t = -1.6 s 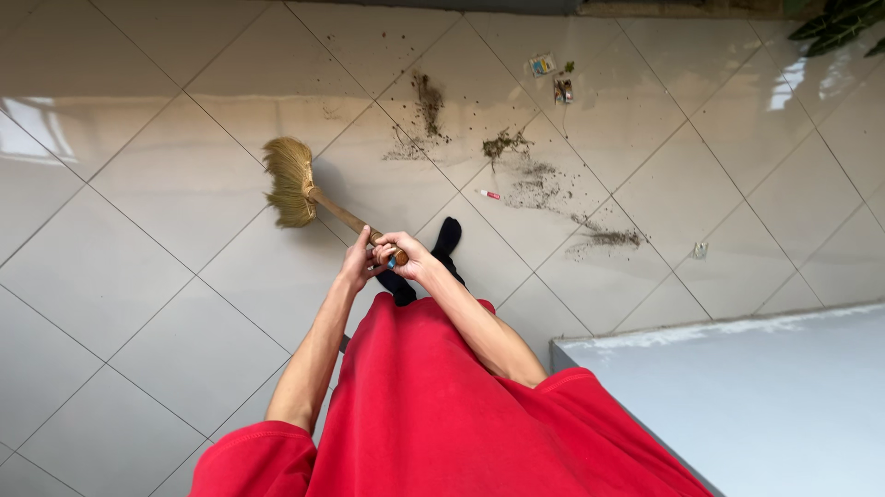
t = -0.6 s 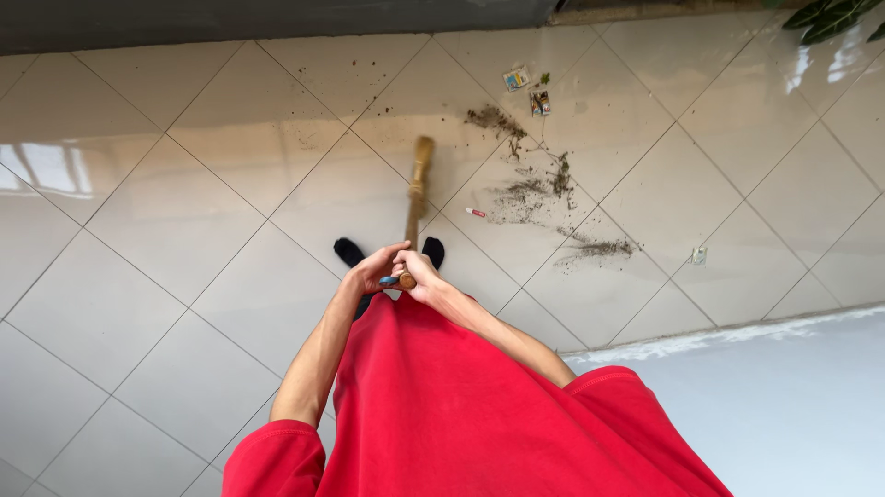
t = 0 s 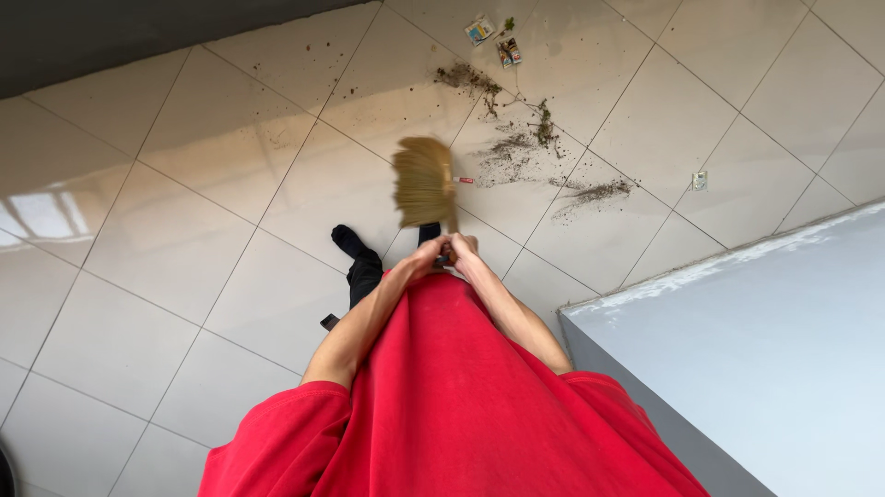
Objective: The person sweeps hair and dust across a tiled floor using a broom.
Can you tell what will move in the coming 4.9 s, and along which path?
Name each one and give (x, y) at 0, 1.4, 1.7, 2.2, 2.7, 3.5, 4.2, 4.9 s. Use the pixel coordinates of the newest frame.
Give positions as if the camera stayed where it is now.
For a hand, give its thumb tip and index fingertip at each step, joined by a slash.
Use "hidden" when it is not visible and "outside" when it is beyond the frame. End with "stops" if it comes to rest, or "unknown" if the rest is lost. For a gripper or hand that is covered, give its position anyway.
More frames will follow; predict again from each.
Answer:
straw broom with wooden handle: (437, 193) (173, 211) (243, 171) (138, 193) (196, 123) (126, 98) (94, 6) (28, 40)
left hand: (452, 232)/(456, 245) (224, 207)/(243, 209) (227, 197)/(255, 202) (198, 188)/(221, 189) (259, 143)/(276, 149) (199, 107)/(224, 118) (148, 36)/(174, 48) (77, 76)/(117, 93)
right hand: (448, 234)/(444, 237) (218, 217)/(220, 218) (246, 200)/(247, 200) (180, 219)/(190, 216) (260, 150)/(260, 154) (201, 124)/(208, 124) (144, 36)/(145, 38) (91, 115)/(98, 113)

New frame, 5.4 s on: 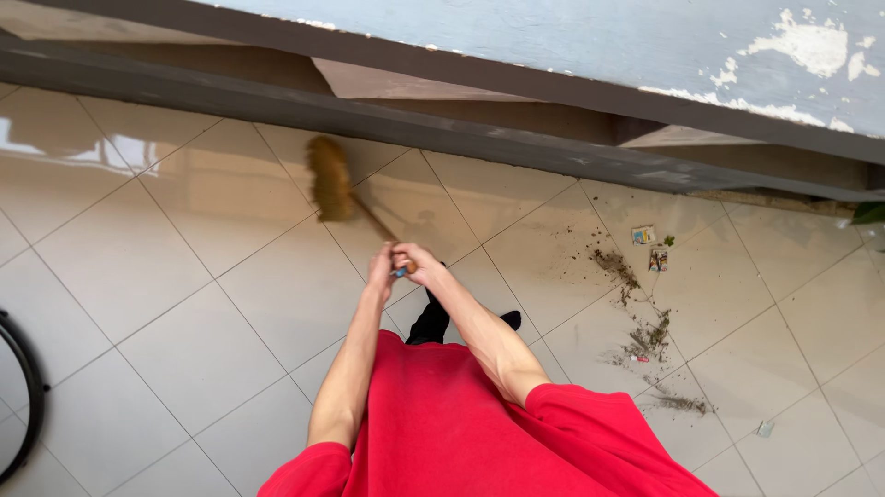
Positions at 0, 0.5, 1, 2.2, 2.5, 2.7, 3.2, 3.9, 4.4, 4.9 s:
straw broom with wooden handle: (348, 193) (540, 256) (428, 279) (101, 308) (98, 322) (181, 332) (151, 294) outside (74, 146) outside
left hand: (389, 240)/(400, 242) (505, 292)/(503, 300) (439, 331)/(443, 337) (179, 372)/(186, 353) (147, 360)/(167, 361) (175, 369)/(194, 375) (123, 321)/(161, 331) outside (20, 186)/(56, 196) outside/(21, 190)
right hand: (390, 243)/(396, 244) (511, 293)/(514, 295) (434, 360)/(432, 359) (173, 380)/(168, 385) (131, 358)/(134, 363) (178, 365)/(177, 365) (130, 334)/(133, 337) outside (49, 193)/(47, 195) outside

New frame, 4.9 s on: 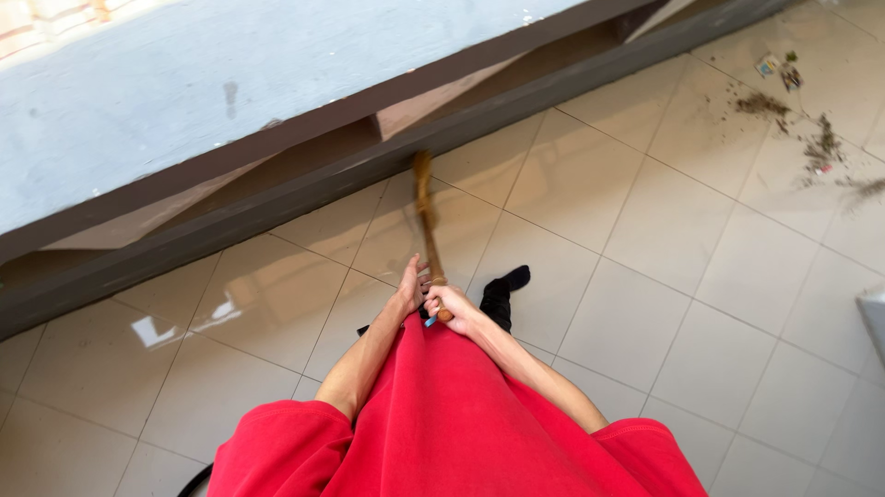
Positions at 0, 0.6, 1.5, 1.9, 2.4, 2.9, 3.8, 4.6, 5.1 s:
straw broom with wooden handle: (426, 221) (452, 224) (404, 241) (528, 165) (622, 133) (515, 183) (645, 190) (678, 188) (794, 135)
left hand: (419, 251)/(433, 260) (479, 263)/(481, 279) (451, 271)/(459, 282) (557, 209)/(562, 217) (570, 201)/(571, 206) (540, 210)/(544, 218) (599, 252)/(600, 260) (705, 204)/(696, 208) (737, 181)/(733, 185)
right hand: (430, 296)/(430, 292) (474, 268)/(471, 273) (458, 285)/(463, 286) (554, 202)/(554, 204) (577, 207)/(582, 207) (552, 222)/(559, 220) (614, 255)/(612, 258) (711, 199)/(716, 200) (756, 168)/(757, 169)

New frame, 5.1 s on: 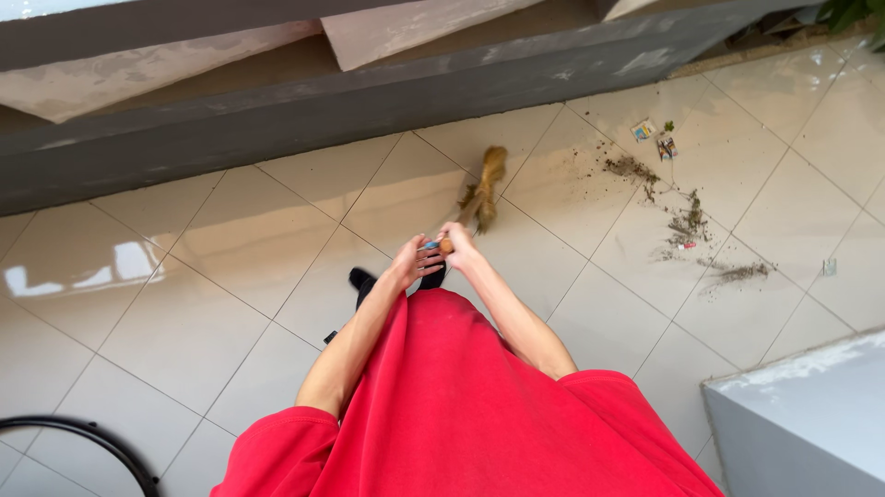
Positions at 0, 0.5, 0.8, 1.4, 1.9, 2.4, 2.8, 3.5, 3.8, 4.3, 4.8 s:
straw broom with wooden handle: (481, 197) (323, 179) (359, 144) (466, 108) (422, 148) (613, 154) (528, 148) (664, 179) (642, 187) (538, 229) (729, 227)
pile of dirt and hair: (669, 197) (669, 197) (669, 197) (669, 197) (669, 197) (669, 197) (669, 197) (669, 197) (669, 197) (669, 197) (792, 211)
left hand: (422, 234)/(434, 239) (376, 201)/(387, 210) (410, 178)/(422, 189) (433, 154)/(444, 168) (471, 173)/(479, 183) (579, 190)/(574, 195) (568, 181)/(566, 194) (620, 209)/(627, 222) (590, 225)/(600, 235) (577, 244)/(589, 252) (704, 266)/(694, 267)
right hand: (441, 224)/(442, 226) (380, 201)/(388, 204) (407, 173)/(410, 175) (423, 172)/(429, 172) (466, 177)/(474, 180) (588, 195)/(590, 195) (577, 198)/(583, 200) (624, 210)/(618, 212) (592, 232)/(590, 234) (596, 250)/(599, 254) (723, 259)/(727, 261)

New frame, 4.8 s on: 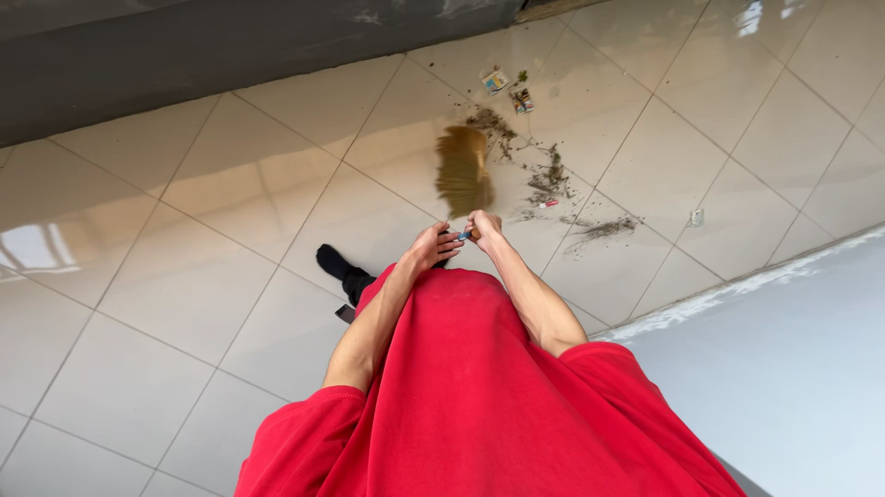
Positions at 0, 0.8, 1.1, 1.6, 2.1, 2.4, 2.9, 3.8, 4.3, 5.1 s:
straw broom with wooden handle: (470, 177) (439, 203) (545, 217) (484, 277) (415, 323) (556, 284) (579, 267) (718, 255) (749, 292) (690, 372)
pile of dirt and hair: (528, 156) (550, 153) (550, 153) (550, 153) (550, 153) (550, 153) (550, 153) (696, 199) (596, 155) (596, 155)
left hand: (444, 222)/(449, 224) (473, 235)/(481, 242) (494, 257)/(498, 257) (461, 316)/(473, 321) (463, 328)/(476, 328) (545, 325)/(551, 333) (552, 313)/(552, 314) (636, 313)/(626, 315) (705, 332)/(697, 339) (670, 342)/(661, 335)
right hand: (468, 214)/(471, 215) (474, 242)/(479, 242) (514, 265)/(511, 270) (471, 334)/(470, 335) (464, 335)/(469, 336) (545, 325)/(543, 328) (564, 337)/(562, 335) (683, 318)/(684, 320) (721, 348)/(709, 348) (674, 346)/(656, 332)

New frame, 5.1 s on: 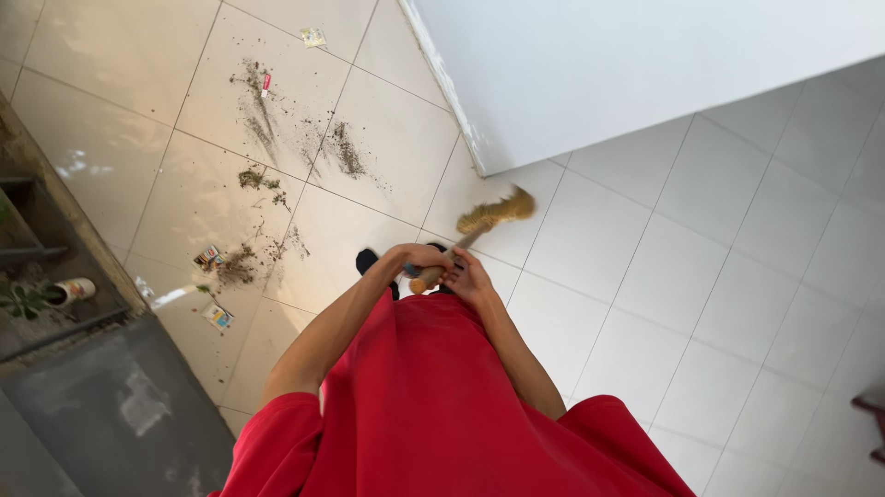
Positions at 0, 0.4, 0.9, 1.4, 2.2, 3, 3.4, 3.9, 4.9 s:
straw broom with wooden handle: (484, 225) (543, 286) (592, 295) (506, 225) (546, 297) (457, 172) (483, 229) (393, 94) (344, 118)
left hand: (452, 269)/(445, 278) (508, 324)/(497, 336) (547, 350)/(537, 356) (514, 303)/(504, 325) (516, 303)/(502, 322) (437, 251)/(430, 266) (437, 258)/(434, 263) (375, 196)/(379, 207) (358, 194)/(365, 210)
right hand: (457, 245)/(446, 254) (516, 300)/(508, 302) (548, 318)/(546, 321) (508, 297)/(501, 296) (504, 300)/(500, 301) (437, 276)/(445, 262) (439, 249)/(437, 250) (393, 190)/(399, 182) (358, 182)/(361, 185)

